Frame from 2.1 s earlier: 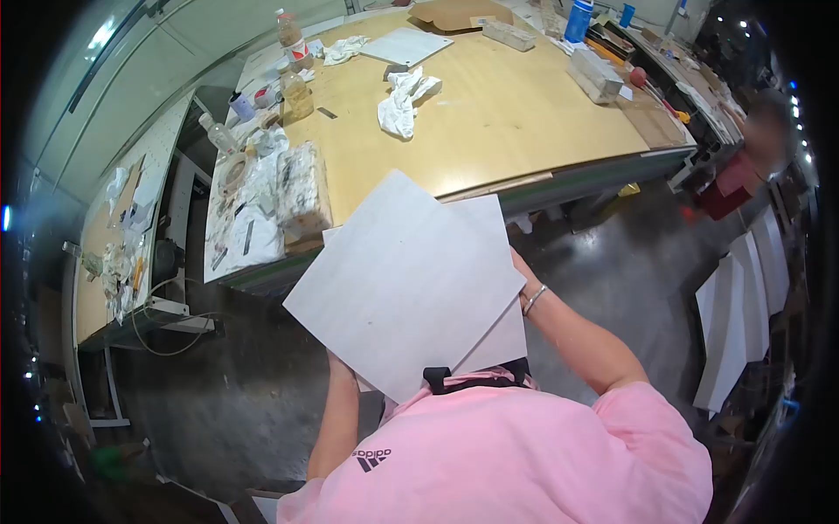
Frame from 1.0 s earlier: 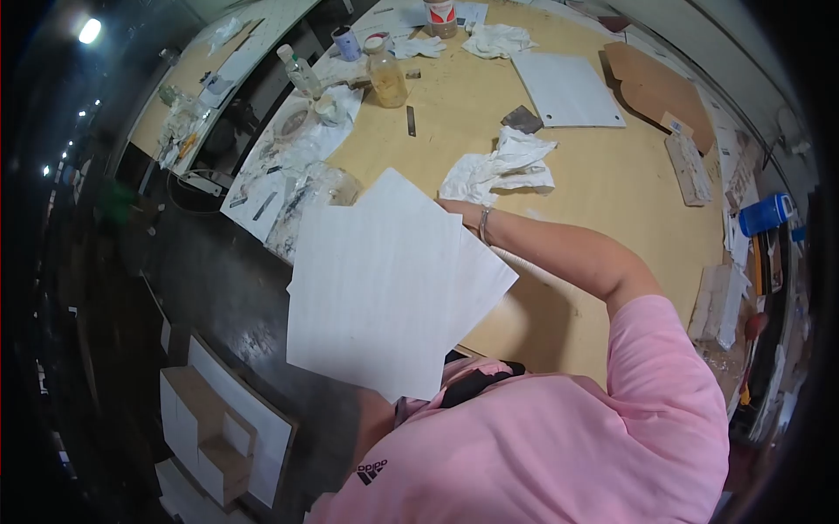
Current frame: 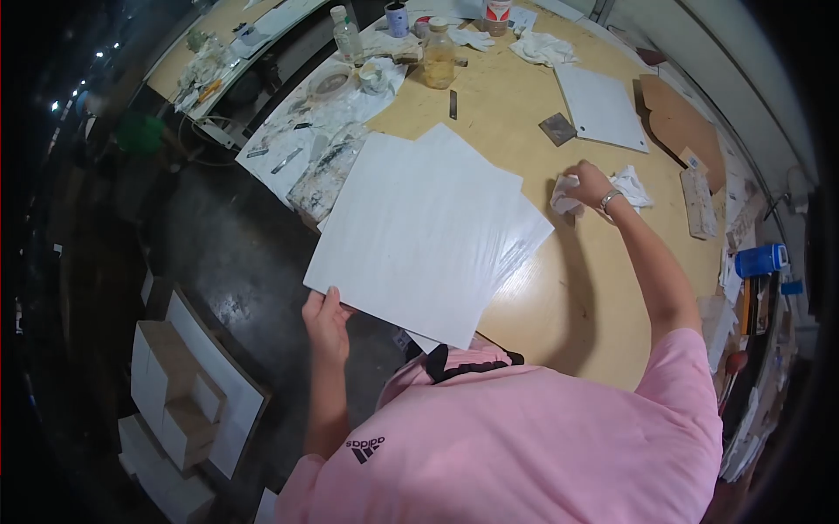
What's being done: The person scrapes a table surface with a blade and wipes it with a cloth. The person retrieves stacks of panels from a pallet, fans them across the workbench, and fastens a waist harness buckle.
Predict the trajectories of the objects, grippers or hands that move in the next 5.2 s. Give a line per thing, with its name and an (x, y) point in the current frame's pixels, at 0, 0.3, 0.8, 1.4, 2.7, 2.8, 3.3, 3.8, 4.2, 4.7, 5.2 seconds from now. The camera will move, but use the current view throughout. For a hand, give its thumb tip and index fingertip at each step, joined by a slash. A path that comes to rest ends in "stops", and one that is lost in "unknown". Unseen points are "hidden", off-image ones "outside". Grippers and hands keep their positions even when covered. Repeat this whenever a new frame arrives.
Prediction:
large stack of white square panels: (422, 236) (436, 236) (437, 235) (435, 233) (456, 254) (458, 249) (394, 197) (370, 180) (368, 180) (363, 188) (369, 195)
left hand: (333, 285)/(340, 273) (335, 243)/(340, 254) (335, 263)/(358, 257) (334, 242)/(360, 238) (368, 260)/(386, 268) (363, 253)/(380, 260) (294, 192)/(303, 211) (284, 168)/(274, 180) (281, 159)/(276, 162) (251, 153)/(260, 145) (247, 194)/(269, 180)
right hand: (568, 189)/(566, 178) (496, 170)/(505, 165) (495, 176)/(486, 191) (521, 283)/(506, 284) (504, 299)/(506, 285) (506, 297)/(508, 282) (454, 256)/(447, 241) (418, 249)/(419, 259) (439, 270)/(458, 286) (450, 274)/(460, 293) (464, 274)/(479, 294)

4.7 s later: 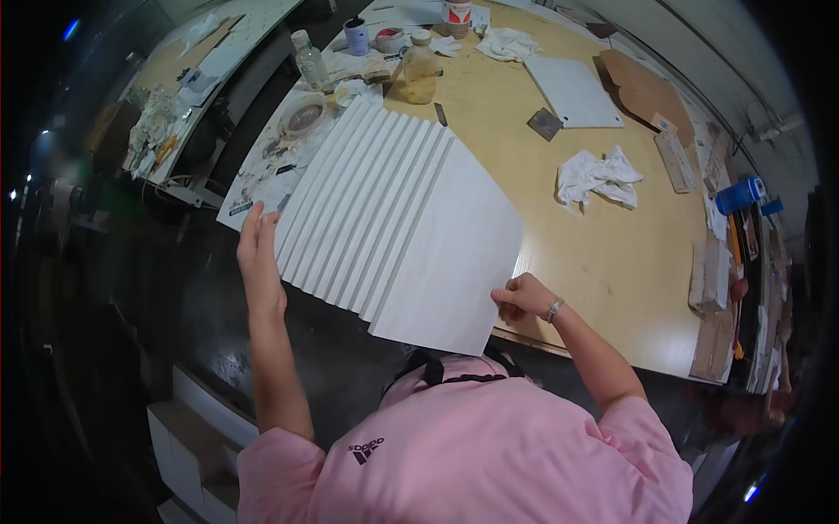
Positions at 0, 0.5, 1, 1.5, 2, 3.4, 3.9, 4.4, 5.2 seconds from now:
large stack of white square panels: (397, 229) (405, 236) (415, 238) (411, 239) (401, 233) (418, 242) (423, 249) (427, 247) (420, 252)
left hand: (262, 217)/(264, 204) (273, 267)/(287, 243) (335, 296)/(335, 271) (348, 302)/(331, 282) (289, 239)/(262, 230) (364, 311)/(374, 276) (416, 328)/(381, 309) (455, 328)/(418, 316) (440, 346)/(394, 341)
right hand: (493, 292)/(505, 307) (507, 289)/(523, 303) (503, 285)/(519, 302) (535, 285)/(549, 295) (361, 112)/(350, 82) (464, 137)/(448, 144) (459, 143)/(442, 155) (510, 191)/(481, 169) (510, 189)/(505, 153)

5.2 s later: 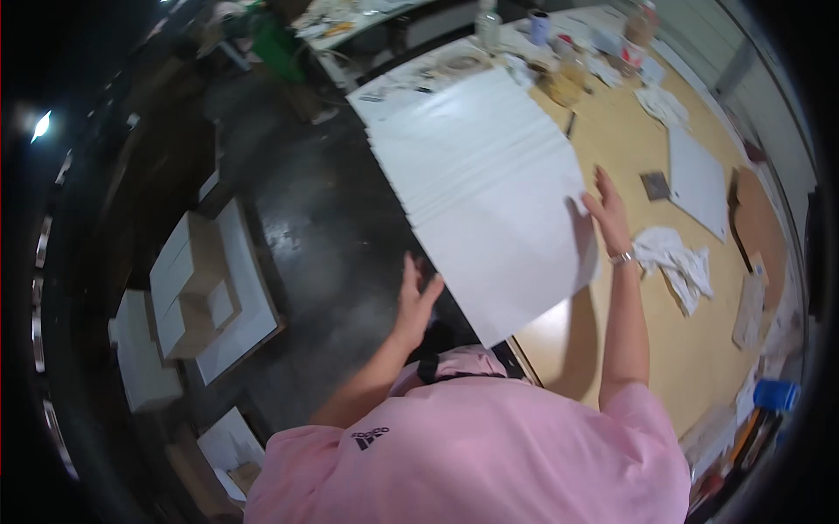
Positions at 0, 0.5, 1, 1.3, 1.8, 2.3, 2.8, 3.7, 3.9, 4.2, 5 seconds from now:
left hand: (440, 275)/(411, 254) (378, 294)/(369, 283) (287, 375)/(295, 372) (272, 453)/(282, 455) (247, 442)/(254, 443) (252, 458)/(258, 460) (195, 431)/(198, 432) (182, 372)/(186, 376) (183, 370)/(186, 374) (187, 369)/(191, 373) (216, 339)/(221, 343)
right hand: (583, 195)/(598, 169) (557, 264)/(552, 227) (259, 400)/(257, 382) (333, 343)/(340, 340) (261, 328)/(266, 324) (190, 412)/(192, 409) (224, 354)/(227, 353) (186, 339)/(191, 339) (198, 338)/(202, 338) (189, 336)/(192, 336) (209, 301)/(212, 301)

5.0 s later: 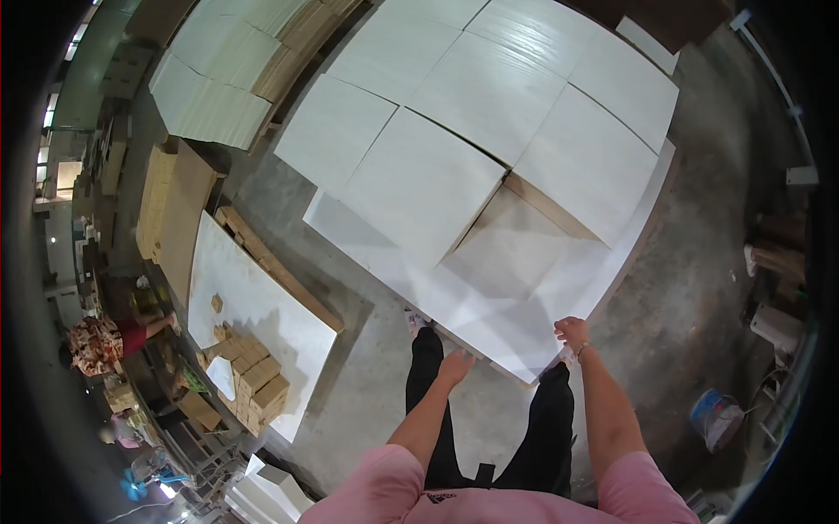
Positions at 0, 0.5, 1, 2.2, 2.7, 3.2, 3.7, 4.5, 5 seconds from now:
small stack of white square panels: (511, 246) (511, 246) (511, 246) (513, 243) (512, 245) (517, 258) (524, 309) (602, 496) outside
left hand: (474, 359)/(463, 352) (458, 310)/(443, 307) (467, 307)/(454, 304) (470, 242)/(471, 246) (466, 249)/(466, 250) (464, 252)/(471, 256) (490, 298)/(483, 301) (540, 501)/(527, 491) outside
right hand: (555, 324)/(555, 326) (533, 297)/(535, 302) (524, 299)/(530, 299) (534, 262)/(537, 265) (541, 269)/(538, 270) (550, 285)/(545, 283) (560, 319)/(556, 317) (637, 508)/(633, 494) outside

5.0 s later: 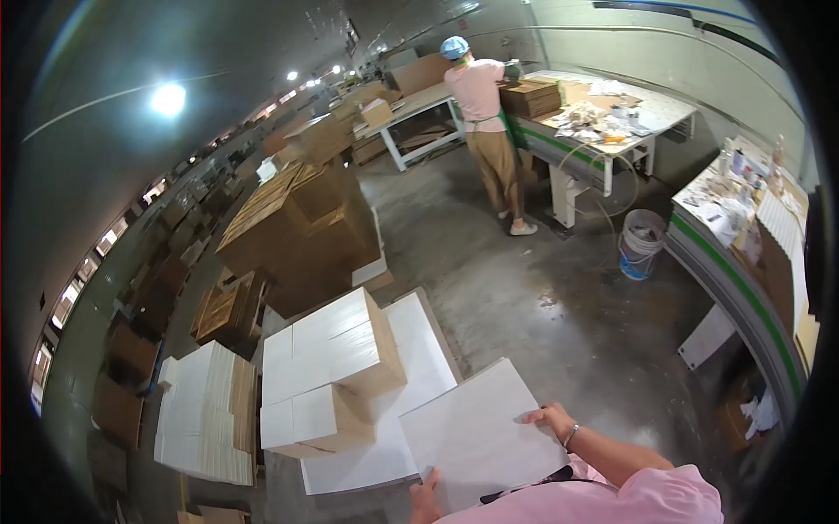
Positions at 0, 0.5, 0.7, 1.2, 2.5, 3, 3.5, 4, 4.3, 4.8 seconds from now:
small stack of white square panels: (481, 436) (628, 435) (709, 426) hidden (804, 285) (804, 288) (802, 296) (803, 299) (809, 295) (810, 293)
left hand: (435, 471)/(433, 473) (571, 470)/(575, 468) (669, 451)/(666, 449) (789, 372)/(783, 367) unknown
right hand: (528, 418)/(525, 416) (686, 432)/(678, 432) (749, 427)/(740, 428) unknown

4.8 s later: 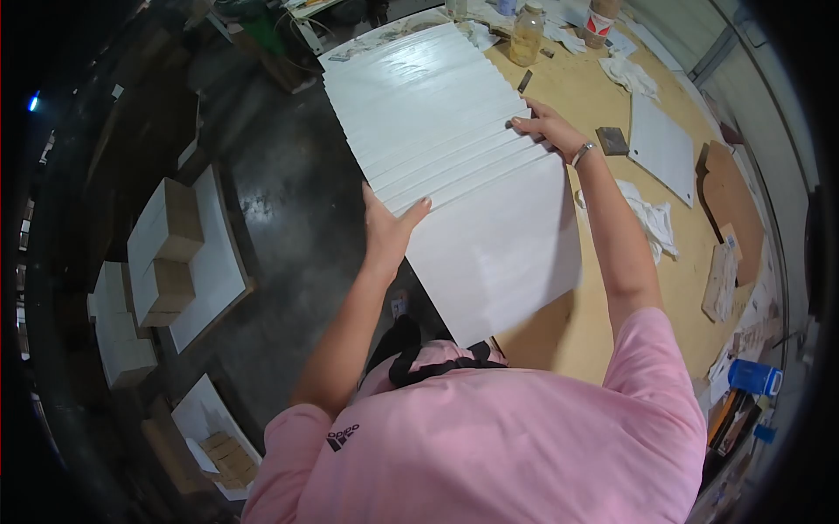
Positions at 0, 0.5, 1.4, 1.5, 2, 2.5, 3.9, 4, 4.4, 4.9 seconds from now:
small stack of white square panels: (488, 229) (485, 234) (492, 250) (492, 250) (492, 250) (492, 250) hidden hidden hidden hidden
left hand: (425, 201)/(390, 172) (444, 280)/(412, 243) (361, 303)/(332, 281) (344, 324)/(320, 303) (291, 435)/(286, 425) (277, 445)/(279, 438) (175, 386)/(179, 387) (174, 380)/(177, 382) (163, 368)/(167, 369) (156, 346)/(160, 349)
right hand: (513, 116)/(519, 105) (558, 212)/(556, 175) (571, 240)/(585, 217) (534, 271)/(541, 249) (276, 409)/(272, 400) (366, 349)/(374, 346) (192, 317)/(195, 316) (188, 314)/(191, 313) (166, 302)/(169, 301) (158, 298)/(162, 298)

